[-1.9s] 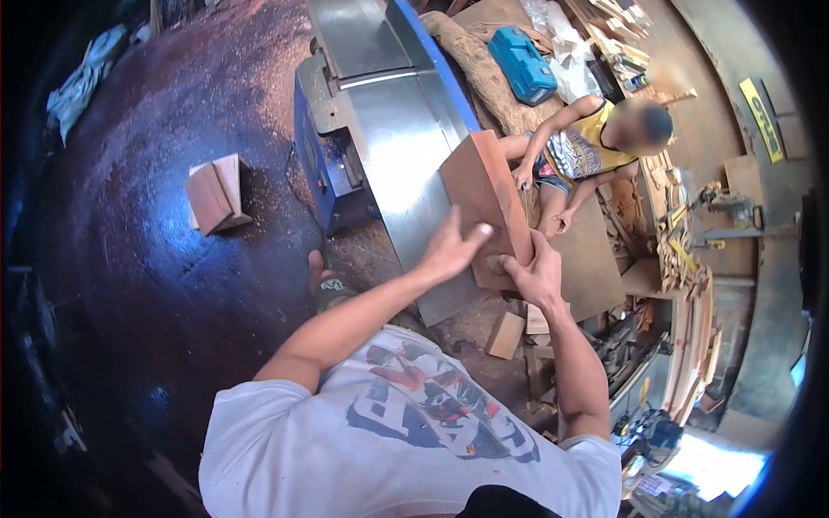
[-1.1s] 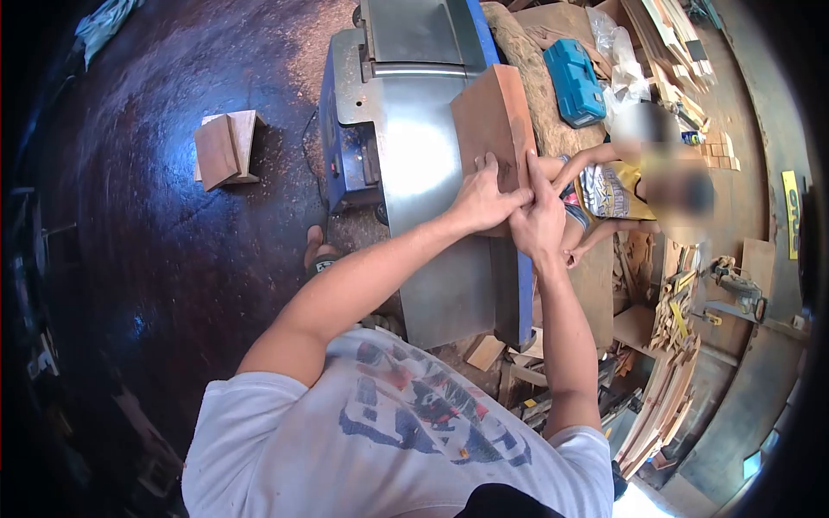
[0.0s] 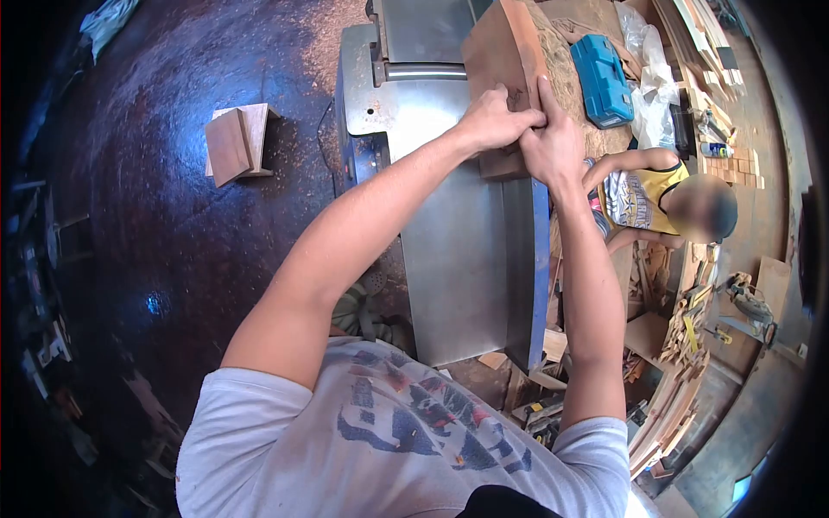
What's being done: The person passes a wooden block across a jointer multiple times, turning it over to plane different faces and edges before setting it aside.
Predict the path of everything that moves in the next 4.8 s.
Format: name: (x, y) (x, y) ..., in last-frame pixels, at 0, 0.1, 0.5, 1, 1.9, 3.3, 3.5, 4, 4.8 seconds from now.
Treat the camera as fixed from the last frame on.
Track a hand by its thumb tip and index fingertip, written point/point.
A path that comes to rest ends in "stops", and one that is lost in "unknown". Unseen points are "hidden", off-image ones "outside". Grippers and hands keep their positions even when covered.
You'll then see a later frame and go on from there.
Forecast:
wooden block with a knot: (505, 84) (504, 78) (499, 58) (495, 40) (488, 8) (528, 325) (521, 290) (523, 203) (513, 119)
left hand: (544, 120)/(510, 102) (540, 108)/(515, 99) (533, 67)/(517, 72) (522, 28)/(506, 38) outside/(493, 3) (450, 347)/(437, 290) (531, 332)/(504, 268) (548, 246)/(508, 191) (537, 151)/(509, 115)
right hand: (527, 129)/(543, 80) (526, 119)/(541, 71) (517, 79)/(528, 40) (510, 33)/(520, 8) outside (534, 384)/(579, 340) (523, 347)/(556, 319) (533, 264)/(563, 219) (529, 172)/(553, 120)

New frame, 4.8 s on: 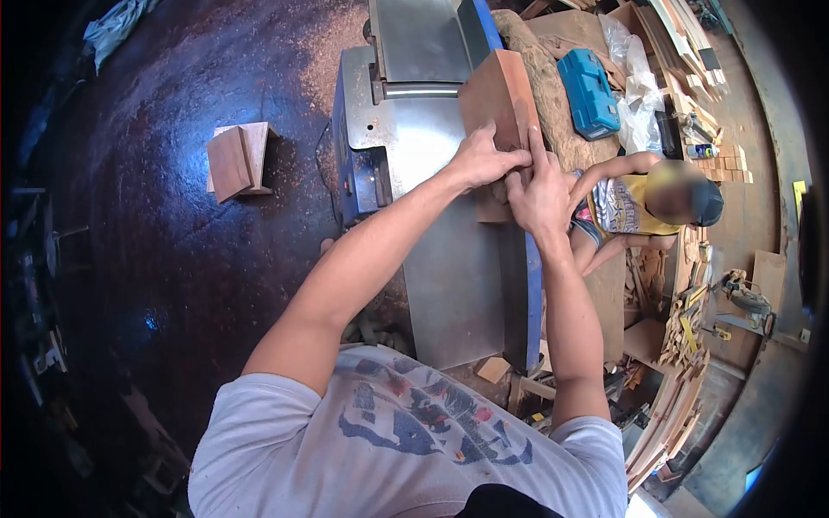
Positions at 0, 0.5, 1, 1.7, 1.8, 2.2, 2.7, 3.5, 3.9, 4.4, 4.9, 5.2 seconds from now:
wooden block with a knot: (500, 129) (497, 119) (494, 101) (485, 69) (483, 62) (480, 51) (476, 41) (473, 25) (465, 8) (193, 220) (182, 196) (198, 157)
left hand: (523, 158)/(497, 127) (520, 145)/(500, 122) (521, 119)/(499, 108) (511, 74)/(491, 69) (510, 67)/(484, 66) (506, 48)/(479, 49) (494, 28)/(481, 32) (489, 2)/(477, 10) outside (189, 259)/(198, 237) (199, 220)/(191, 214) (208, 175)/(203, 175)
right hand: (516, 177)/(535, 128) (514, 164)/(533, 117) (510, 139)/(526, 95) (501, 92)/(511, 59) (498, 85)/(508, 55) (493, 65)/(505, 32) (488, 40)/(495, 12) (477, 14)/outside (470, 13)/outside (253, 214)/(264, 188) (320, 278)/(327, 268) (297, 310)/(302, 305)

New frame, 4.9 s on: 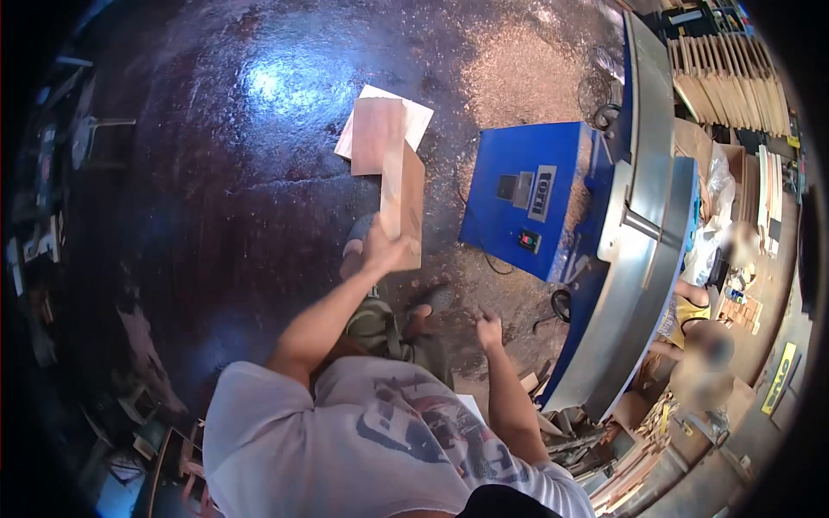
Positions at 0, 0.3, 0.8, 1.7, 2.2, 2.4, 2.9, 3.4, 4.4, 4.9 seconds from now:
wooden block with a knot: (403, 205) (382, 139) (394, 142) stops
wooden block with chalk writing: hidden hidden (355, 447) (355, 447) (362, 446) (361, 466) (402, 502) (494, 517) (564, 489) (608, 397)
left hand: (408, 238)/(387, 218) (382, 157)/(363, 147) (340, 272)/(325, 249) (459, 417)/(475, 399) (456, 419)/(473, 403) (453, 414)/(469, 396) (459, 441)/(468, 424) (523, 476)/(516, 464) (571, 450)/(558, 446) (581, 391)/(593, 353)
right hand: (475, 313)/(479, 303) (455, 341)/(455, 334) (402, 400)/(406, 399) (337, 421)/(324, 410) (356, 423)/(353, 413) (356, 452)/(349, 441) (366, 497)/(360, 488) outside/(443, 515) (509, 512)/(520, 516) (572, 411)/(565, 397)

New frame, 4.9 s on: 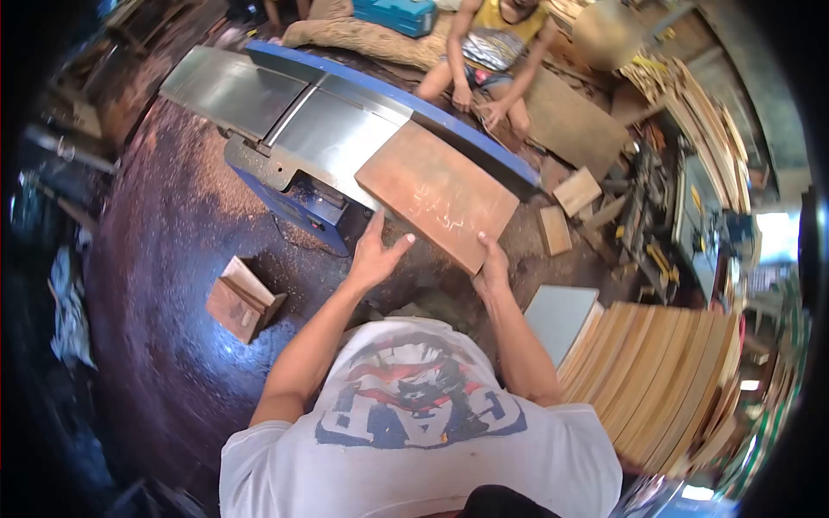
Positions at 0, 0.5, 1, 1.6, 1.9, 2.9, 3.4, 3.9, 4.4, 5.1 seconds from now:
wooden block with chalk writing: (438, 196) (418, 172) (359, 141) (337, 128) (331, 126) (286, 104) (260, 92) (245, 88) (210, 90) (157, 247)
left hand: (410, 238)/(377, 207) (425, 187)/(393, 168) (361, 120)/(338, 109) (338, 109)/(315, 98) (334, 106)/(310, 95) (289, 87)/(268, 79) (264, 77)/(247, 71) unknown
right hand: (478, 235)/(476, 231) (449, 211)/(438, 192) (385, 175)/(377, 160) (361, 149)/(347, 142) (353, 146)/(340, 139) (298, 122)/(292, 114) (267, 112)/(263, 101) (253, 107)/(251, 96) (208, 113)/(208, 98) (371, 179)/(369, 175)

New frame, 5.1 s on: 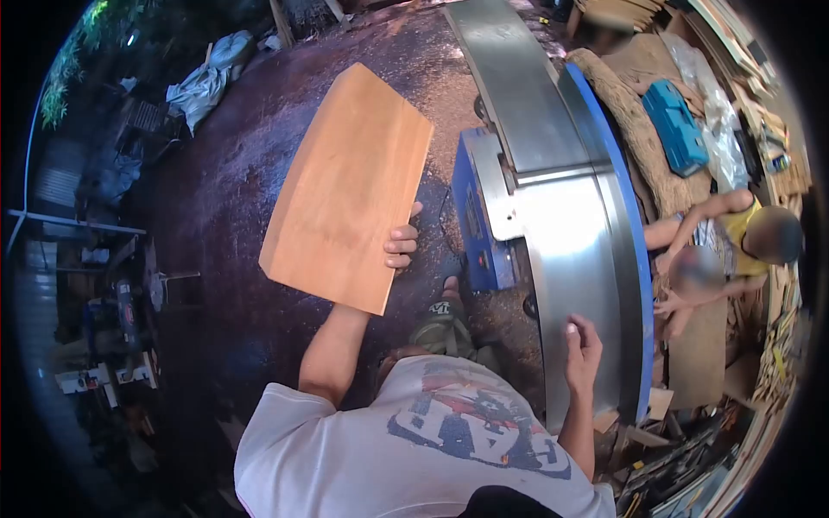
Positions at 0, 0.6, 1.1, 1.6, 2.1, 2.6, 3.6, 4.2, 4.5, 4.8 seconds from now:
wooden block with chalk writing: (350, 192) (570, 354) (595, 356) (593, 318) (588, 266) (582, 240) (573, 199) (557, 163) (557, 155) (554, 142)
left hand: (366, 203)/(422, 210) (532, 338)/(537, 334) (582, 382)/(561, 350) (612, 302)/(611, 268) (605, 245)/(600, 210) (601, 219)/(594, 183) (590, 178)/(581, 145) unknown
right hand: (569, 326)/(571, 316) (566, 435)/(584, 404) (593, 411)/(618, 398) (584, 363)/(596, 342) (580, 310)/(587, 288) (576, 284)/(581, 261) (568, 238)/(572, 214) (558, 202)/(560, 177) (554, 189)/(556, 165) (550, 171)/(551, 149)

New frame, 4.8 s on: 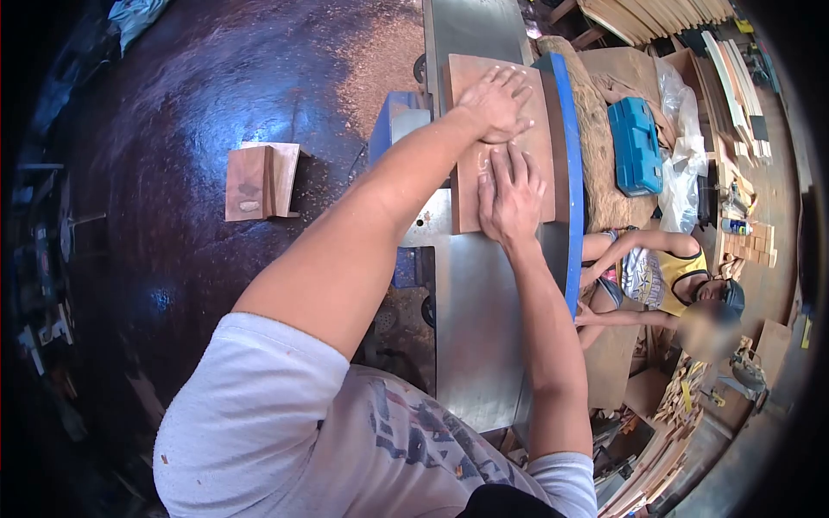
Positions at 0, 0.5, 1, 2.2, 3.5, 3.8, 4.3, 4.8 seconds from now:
wooden block with chalk writing: (503, 142) (496, 110) (488, 71) (526, 384) (558, 270) (560, 235) (557, 176) (553, 112)
right hand: (486, 180)/(496, 152) (481, 142)/(492, 114) (478, 99)/(487, 75) (525, 413)/(582, 375) (568, 299)/(601, 256) (568, 256)/(601, 214) (575, 175)/(593, 140) (561, 91)/(573, 77)

